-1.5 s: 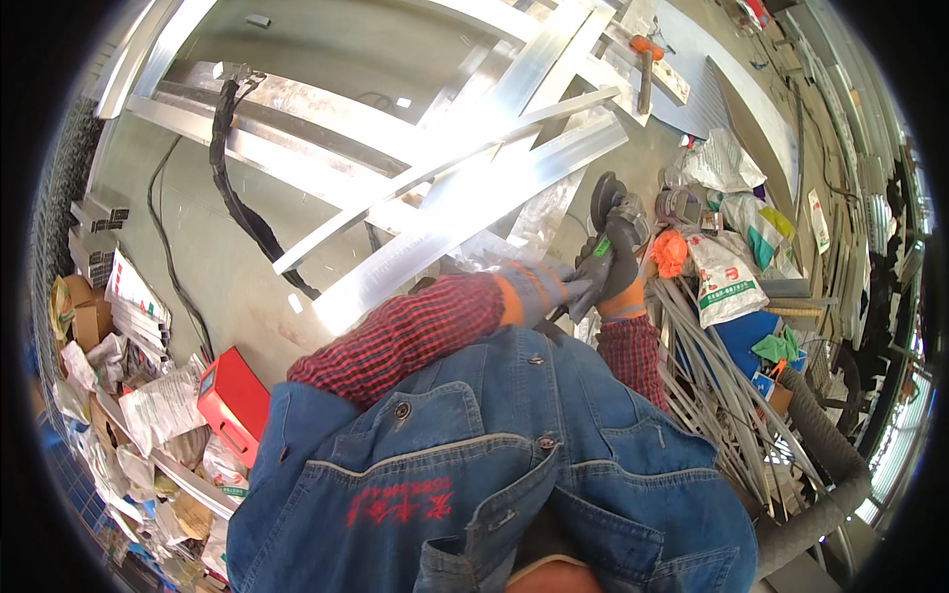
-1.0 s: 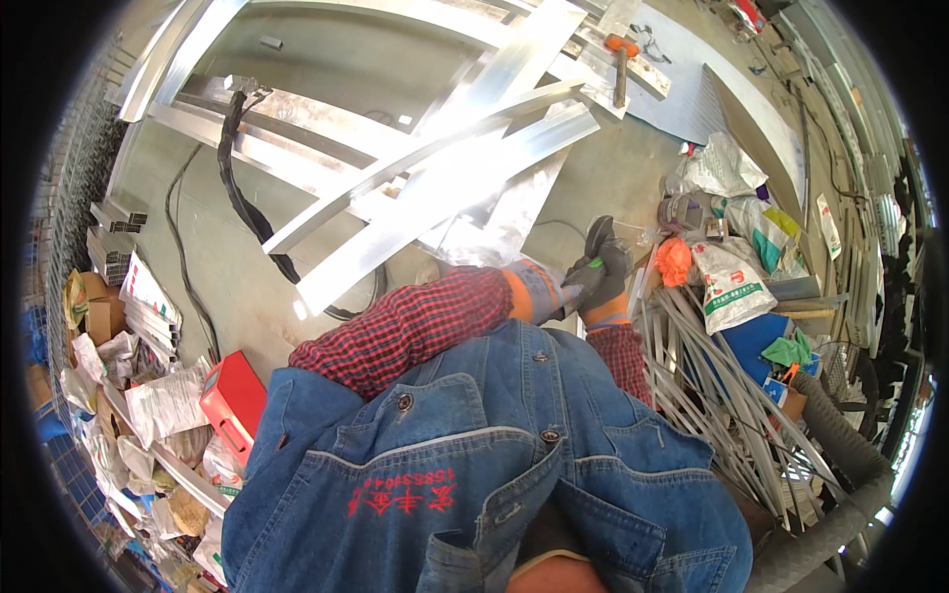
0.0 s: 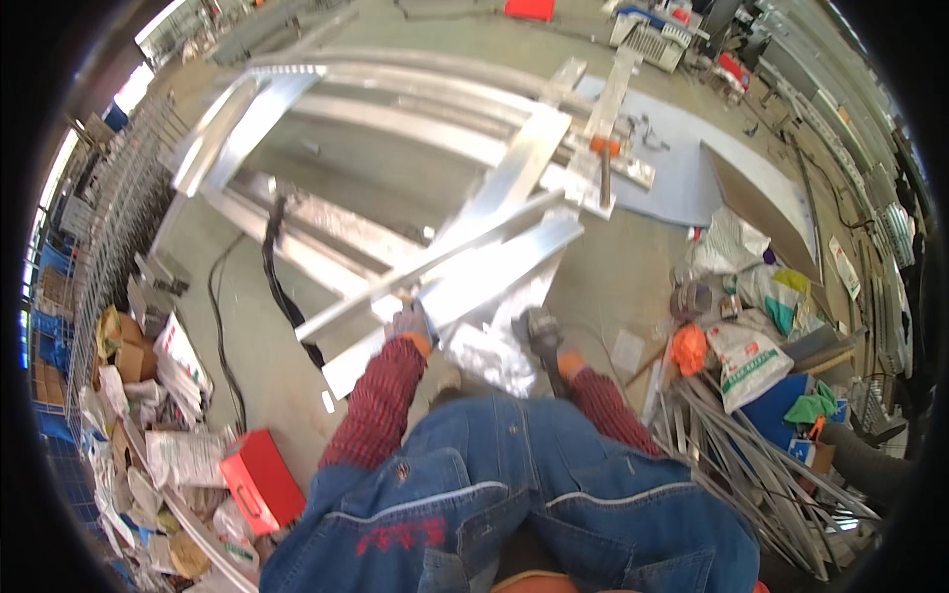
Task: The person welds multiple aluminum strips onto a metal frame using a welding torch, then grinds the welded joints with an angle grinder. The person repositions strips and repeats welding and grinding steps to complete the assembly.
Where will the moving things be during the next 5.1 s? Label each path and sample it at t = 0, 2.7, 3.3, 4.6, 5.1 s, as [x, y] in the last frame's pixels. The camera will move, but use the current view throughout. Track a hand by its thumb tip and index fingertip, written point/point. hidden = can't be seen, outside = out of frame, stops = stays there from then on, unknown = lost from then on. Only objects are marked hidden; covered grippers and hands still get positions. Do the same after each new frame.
angle grinder: [543, 341] [574, 358] [565, 354] [535, 331] hidden
aluminum strip: [455, 296] [461, 283] [471, 287] stops
left hand: [432, 337]/[413, 302] [423, 343]/[404, 312] [415, 351]/[392, 314] [415, 359]/[393, 317] [429, 349]/[409, 314]
right hand: [550, 351]/[552, 350] [564, 358]/[568, 355] [562, 358]/[554, 349] [522, 359]/[519, 356] [556, 377]/[552, 370]

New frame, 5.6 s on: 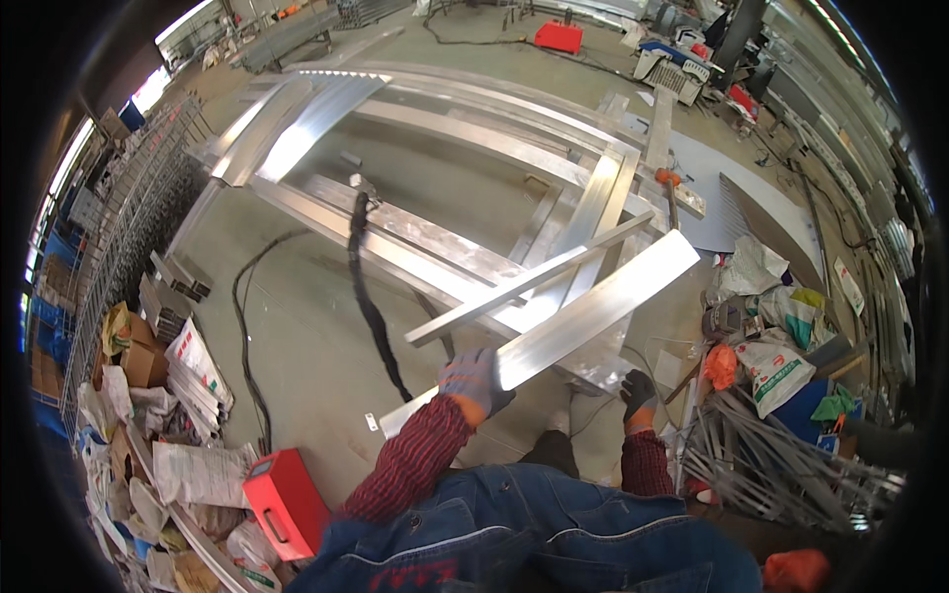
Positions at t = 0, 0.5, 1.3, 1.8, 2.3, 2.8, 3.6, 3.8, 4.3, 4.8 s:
aluminum strip: [553, 337] [288, 391] [217, 321] [243, 234] [272, 169] [288, 141] [320, 147] [330, 151] [339, 149] [339, 141]
aluminum strip: [537, 276] [545, 271] [568, 287] [455, 166] [370, 131] [378, 133] [365, 131] stops
left hand: [510, 387]/[490, 359] [313, 498]/[274, 481] [235, 401]/[208, 390] [232, 270]/[229, 263] [251, 188]/[257, 185] [276, 148]/[282, 147] [320, 133]/[321, 134] [333, 135]/[334, 137] [331, 144]/[334, 146] [317, 148]/[319, 157]
right hand: [638, 376]/[633, 370] [503, 288]/[509, 307] [518, 303]/[523, 313] [413, 224]/[436, 226] [340, 165]/[373, 170] [351, 170]/[379, 172] [346, 170]/[367, 156] [323, 172]/[341, 174] [307, 186]/[314, 193] [305, 181]/[311, 187]

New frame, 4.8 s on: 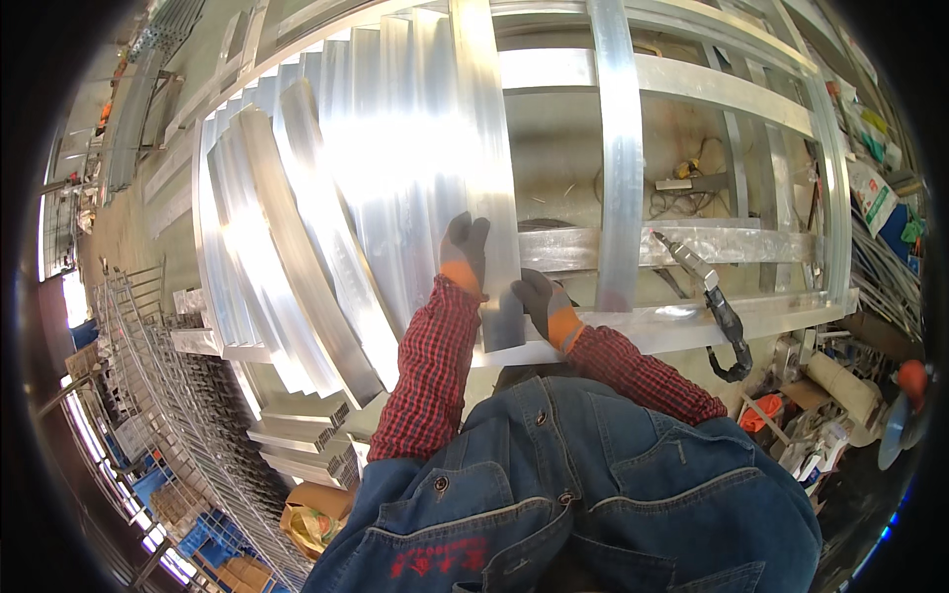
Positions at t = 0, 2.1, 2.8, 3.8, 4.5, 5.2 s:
aluminum strip: [489, 170] [496, 211] [498, 215] [486, 199] [478, 213] [486, 225]
welding torch with black cable: [692, 265] [692, 265] [692, 265] [696, 267] [749, 232] [564, 298]
left hand: [485, 219]/[471, 218] [491, 222]/[469, 220] [487, 221]/[459, 223] [478, 218]/[455, 219] [480, 221]/[454, 228] [480, 222]/[454, 227]
right hand: [515, 284]/[512, 275] [511, 302]/[519, 298] [511, 303]/[518, 297] [700, 296]/[711, 278] [753, 262]/[746, 246] [594, 307]/[588, 301]

